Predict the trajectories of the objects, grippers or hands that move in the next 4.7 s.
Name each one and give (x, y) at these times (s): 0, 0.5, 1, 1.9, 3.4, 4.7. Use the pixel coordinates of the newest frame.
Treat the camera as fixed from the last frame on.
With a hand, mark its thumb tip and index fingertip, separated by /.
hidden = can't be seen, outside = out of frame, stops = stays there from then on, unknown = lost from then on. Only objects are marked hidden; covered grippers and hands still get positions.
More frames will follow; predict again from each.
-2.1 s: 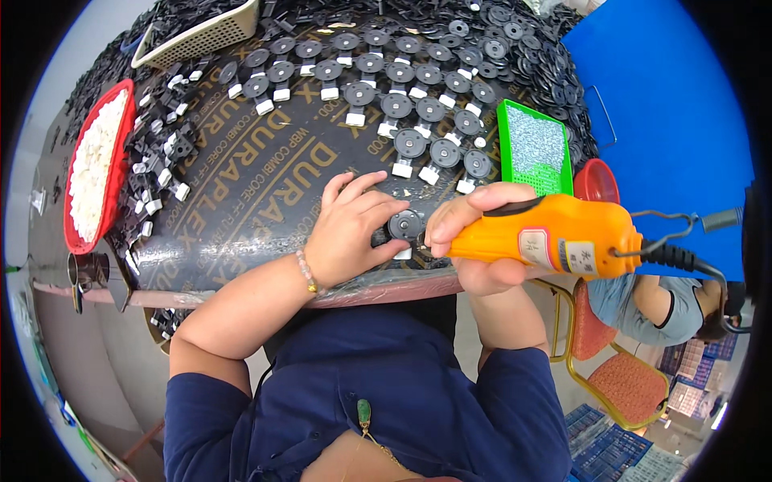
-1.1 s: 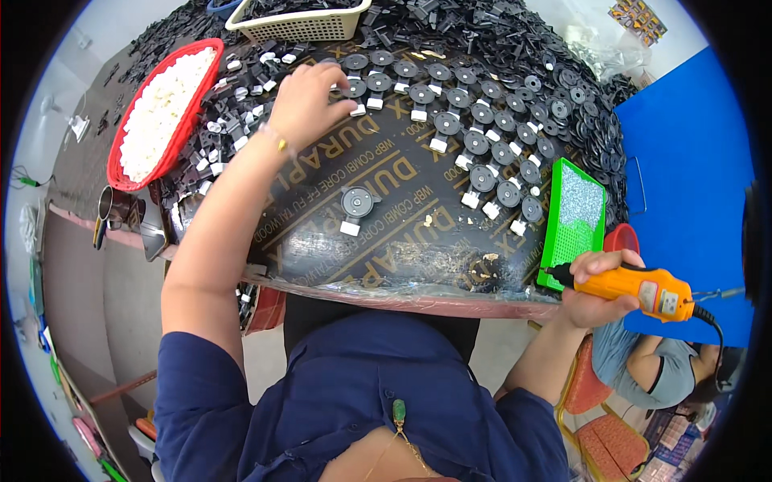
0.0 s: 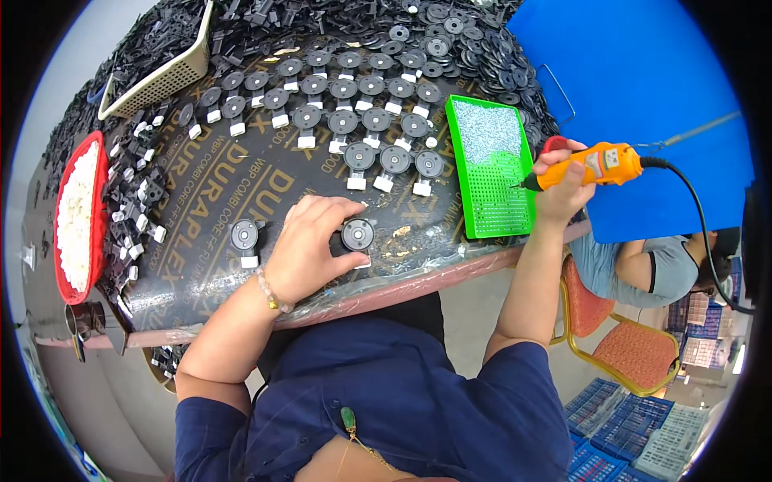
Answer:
orange electric screwdriver: (587, 167) (511, 223) (476, 190) (576, 163) (462, 193) (572, 132)
right hand: (581, 163)/(573, 144) (528, 285)/(467, 172) (481, 232)/(428, 156) (564, 173)/(537, 127) (437, 232)/(398, 172) (565, 127)/(555, 115)

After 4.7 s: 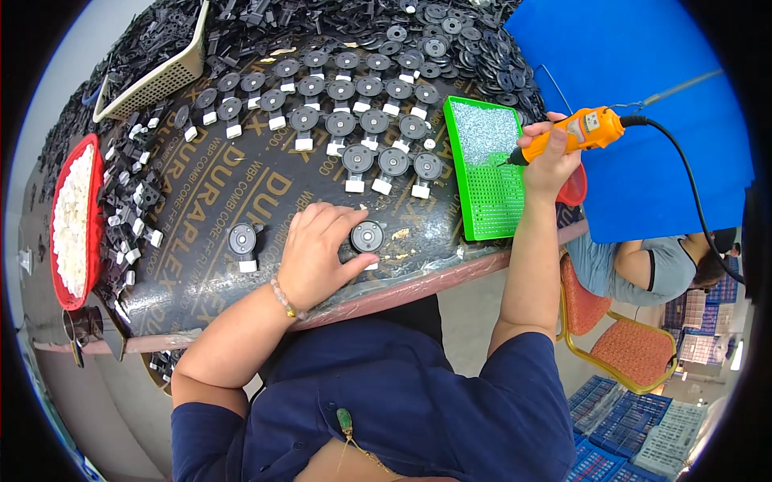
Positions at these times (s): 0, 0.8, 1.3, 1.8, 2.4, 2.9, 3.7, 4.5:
orange electric screwdriver: (571, 134) (480, 227) (460, 250) (564, 219) (607, 182) (586, 148) (504, 226) (463, 208)
black wheel assembly with white tab: (365, 236) (369, 238) (367, 237) (225, 253) stops
black wheel assembly with white tab: (182, 117) (182, 117) (182, 117) (182, 117) (197, 124) (348, 238) (362, 240) (365, 240)
left hand: (369, 258)/(363, 217) (368, 257)/(366, 221) (367, 255)/(364, 221) (222, 235)/(212, 207) (207, 137)/(201, 116) (351, 256)/(353, 223) (362, 260)/(358, 223) (364, 260)/(360, 223)
right hand: (563, 129)/(553, 116) (463, 277)/(413, 198) (415, 284)/(390, 220) (578, 255)/(535, 170) (605, 183)/(585, 148) (576, 140)/(567, 130) (483, 275)/(435, 179) (415, 255)/(390, 194)

